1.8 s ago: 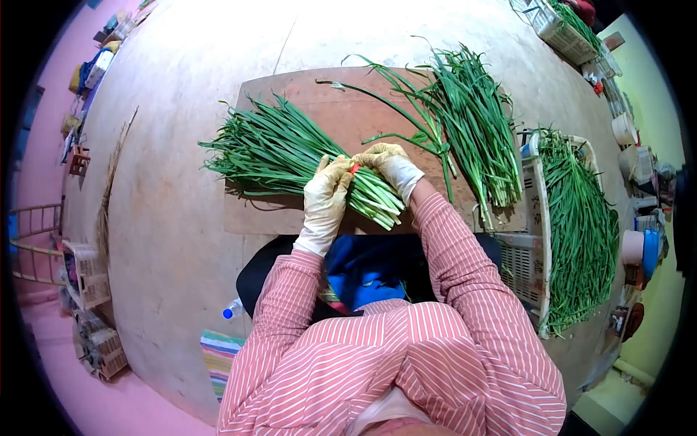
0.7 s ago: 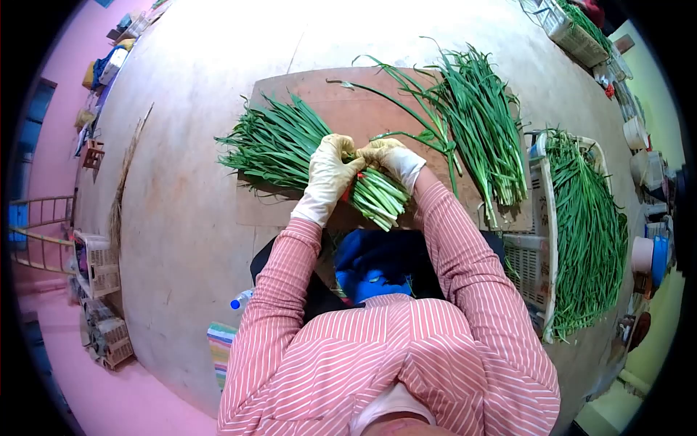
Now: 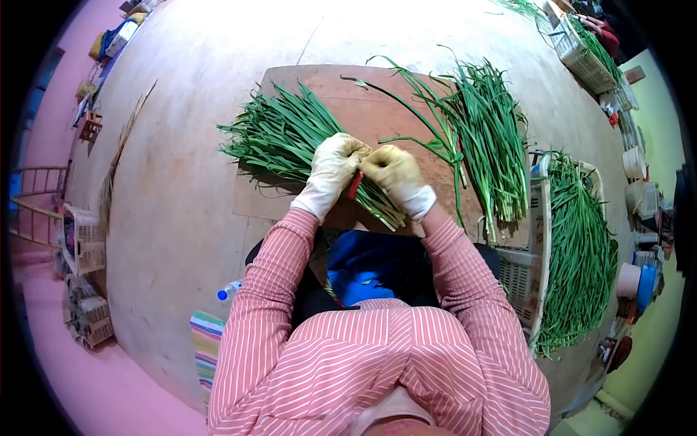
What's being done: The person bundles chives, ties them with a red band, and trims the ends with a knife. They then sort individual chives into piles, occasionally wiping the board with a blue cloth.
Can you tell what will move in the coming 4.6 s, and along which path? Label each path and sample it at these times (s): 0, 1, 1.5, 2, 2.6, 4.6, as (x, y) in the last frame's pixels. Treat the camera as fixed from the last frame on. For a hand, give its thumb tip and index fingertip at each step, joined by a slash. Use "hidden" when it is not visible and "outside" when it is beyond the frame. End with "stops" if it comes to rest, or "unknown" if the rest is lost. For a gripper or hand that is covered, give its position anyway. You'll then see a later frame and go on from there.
tied bundle of green chives: (307, 147) (306, 148) (312, 153) (305, 148) (307, 149) (394, 151)
red tie band: (355, 183) (352, 194) (367, 170) (352, 192) (352, 191) hidden
left hand: (362, 153)/(363, 150) (361, 159)/(363, 153) (368, 178)/(351, 185) (358, 161)/(361, 154) (356, 161)/(362, 155) (404, 163)/(414, 120)
right hand: (362, 165)/(366, 166) (354, 181)/(363, 177) (375, 166)/(377, 161) (354, 177)/(361, 176) (354, 175)/(363, 174) (437, 320)/(437, 321)

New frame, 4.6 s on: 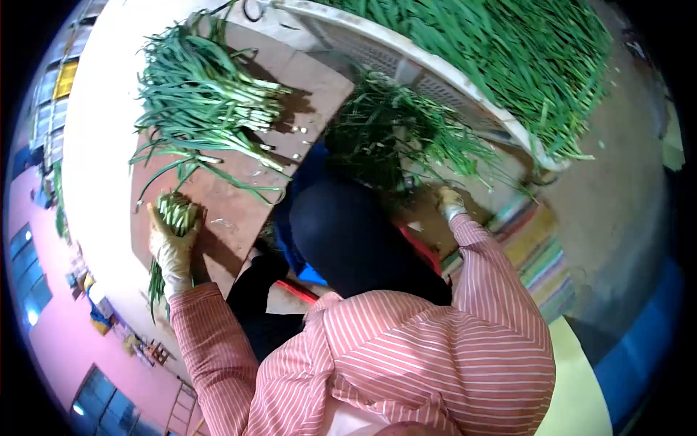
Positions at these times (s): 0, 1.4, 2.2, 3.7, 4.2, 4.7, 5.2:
tied bundle of green chives: (171, 234) (167, 278) (174, 284) (172, 284) (172, 288) (172, 288) (179, 289)
cleaver with black handle: hidden (201, 156) (179, 211) (179, 206) (180, 202) (174, 197) (189, 219)
left hand: (187, 221)/(151, 202) (185, 220)/(162, 210) (199, 242)/(171, 226) (196, 237)/(173, 227) (198, 241)/(173, 225) stops
right hand: (433, 199)/(437, 196) (232, 237)/(257, 206) (197, 240)/(201, 223) (197, 225)/(206, 221) (199, 227)/(212, 221) (189, 214)/(199, 208) (206, 241)/(220, 233)

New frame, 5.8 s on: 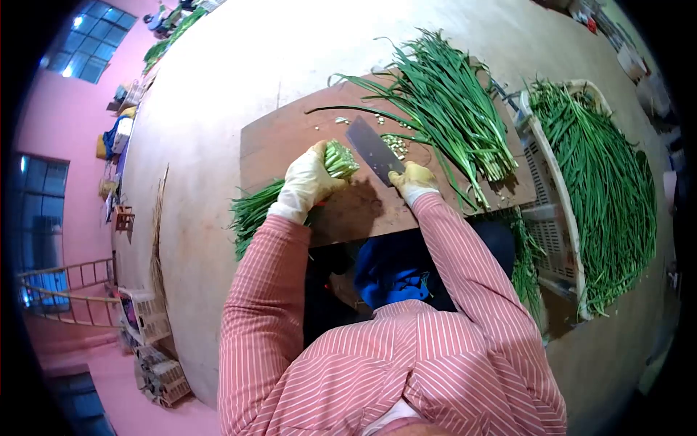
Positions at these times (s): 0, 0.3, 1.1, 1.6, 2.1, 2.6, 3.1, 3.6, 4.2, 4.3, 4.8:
tied bundle of green chives: (278, 196) (285, 208) (226, 267) (266, 245) (229, 307) (231, 383) (235, 358) (212, 279) (166, 252) (155, 256) (226, 289)
red tie band: hidden hidden (266, 276) (322, 281) (262, 323) (239, 387) (214, 345) (181, 257) (157, 246) (161, 261) (187, 259)
left hand: (347, 182)/(329, 148) (324, 214)/(297, 161) (209, 274)/(238, 231) (263, 238)/(282, 211) (225, 306)/(261, 274) (311, 399)/(226, 291) (255, 365)/(190, 299) (224, 274)/(162, 209) (182, 254)/(126, 230) (169, 269)/(144, 208) (234, 301)/(178, 217)
right hand: (389, 175)/(402, 176) (303, 242)/(309, 144) (341, 370)/(299, 251) (324, 346)/(308, 251) (281, 383)/(249, 295) (169, 426)/(129, 346) (164, 399)/(122, 239) (206, 280)/(188, 270) (184, 239)/(195, 258) (195, 255)/(185, 305) (194, 301)/(293, 288)

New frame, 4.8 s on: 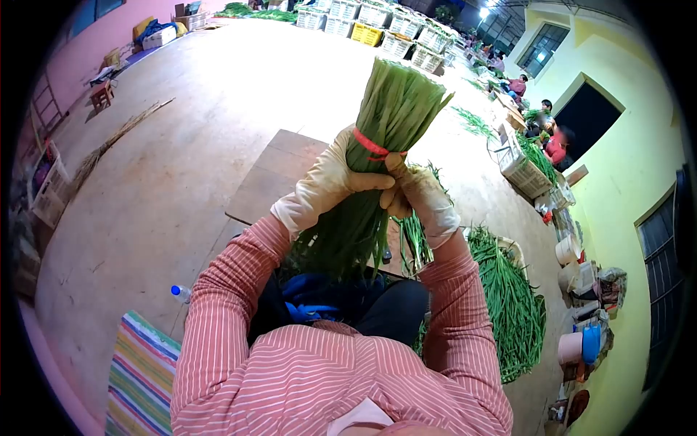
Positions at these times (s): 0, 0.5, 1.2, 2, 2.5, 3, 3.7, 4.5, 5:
tied bundle of green chives: (368, 174) (360, 192) (325, 191) (313, 169) (144, 273) outside (212, 430) hidden hidden
red tie band: (374, 147) (370, 159) (324, 223) (329, 234) (174, 282) (199, 432) (224, 416) hidden hidden
cleaver with black handle: (386, 251) (386, 251) (386, 251) hidden hidden hidden hidden (366, 211) (493, 295)
left hand: (391, 176)/(381, 133) (367, 163)/(370, 147) (295, 166)/(344, 167) (310, 189)/(318, 171) (139, 282)/(150, 263) outside (224, 415)/(222, 425) (173, 299)/(173, 302) (287, 208)/(281, 205)
right hand: (395, 158)/(390, 200) (411, 147)/(412, 143) (355, 237)/(337, 192) (321, 271)/(353, 210) (212, 296)/(182, 241) (232, 258)/(226, 233) (267, 253)/(264, 236) (375, 242)/(386, 240) (458, 310)/(460, 300)

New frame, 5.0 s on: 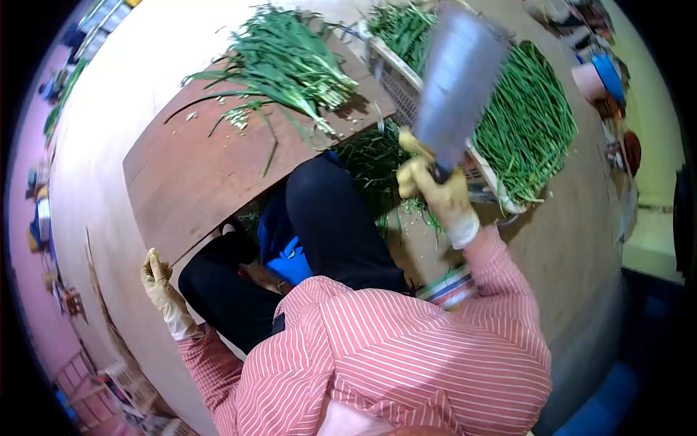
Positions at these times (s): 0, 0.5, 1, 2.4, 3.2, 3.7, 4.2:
cleaver with black handle: (457, 93) (420, 180) hidden hidden hidden hidden hidden
loose bunch of green chives: (289, 65) (289, 65) (280, 52) (275, 41) (287, 52) stops
single chive stalk: (261, 107) (261, 107) (261, 107) (238, 80) (202, 160) (230, 213) (224, 220)
left hand: (152, 254)/(153, 250) (179, 191)/(177, 189) (210, 129)/(182, 120) (292, 103)/(312, 101) (209, 162)/(225, 147) (241, 210)/(251, 198) (233, 223)/(252, 202)
right hand: (410, 166)/(406, 143) (414, 184)/(431, 175) (303, 102)/(312, 42) (281, 80)/(278, 90) (359, 104)/(386, 97) (274, 247)/(288, 242) (256, 230)/(259, 239)

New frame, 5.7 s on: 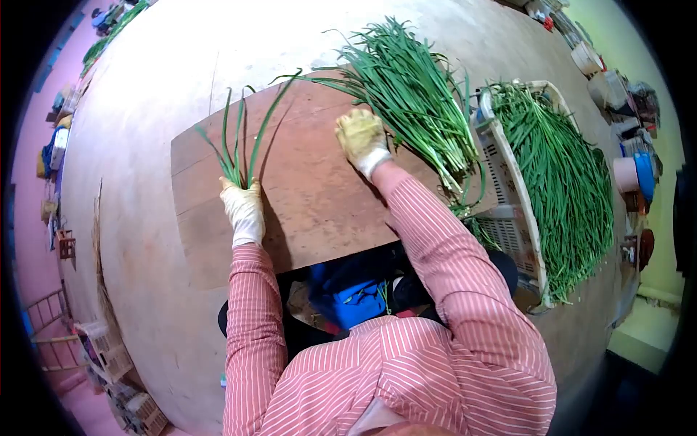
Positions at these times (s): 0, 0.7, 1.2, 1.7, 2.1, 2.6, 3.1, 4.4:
loose bunch of green chives: (414, 100) (415, 97) (401, 105) (366, 179) (386, 198) (412, 88) (409, 79) (366, 52)
single chive stalk: (240, 169) (247, 179) (255, 200) (255, 200) (255, 200) (255, 200) (255, 200) hidden
left hand: (255, 182)/(221, 178) (266, 194)/(247, 200) (383, 195)/(387, 198) (375, 247)/(390, 240) (388, 286)/(398, 269) (418, 229)/(344, 97) (450, 211)/(425, 121) (426, 165)/(431, 141)
right hand: (337, 131)/(344, 126) (446, 157)/(484, 119) (408, 178)/(443, 142) (382, 288)/(412, 236) (423, 185)/(398, 187) (428, 127)/(419, 90) (416, 215)/(396, 131) (425, 185)/(417, 66)

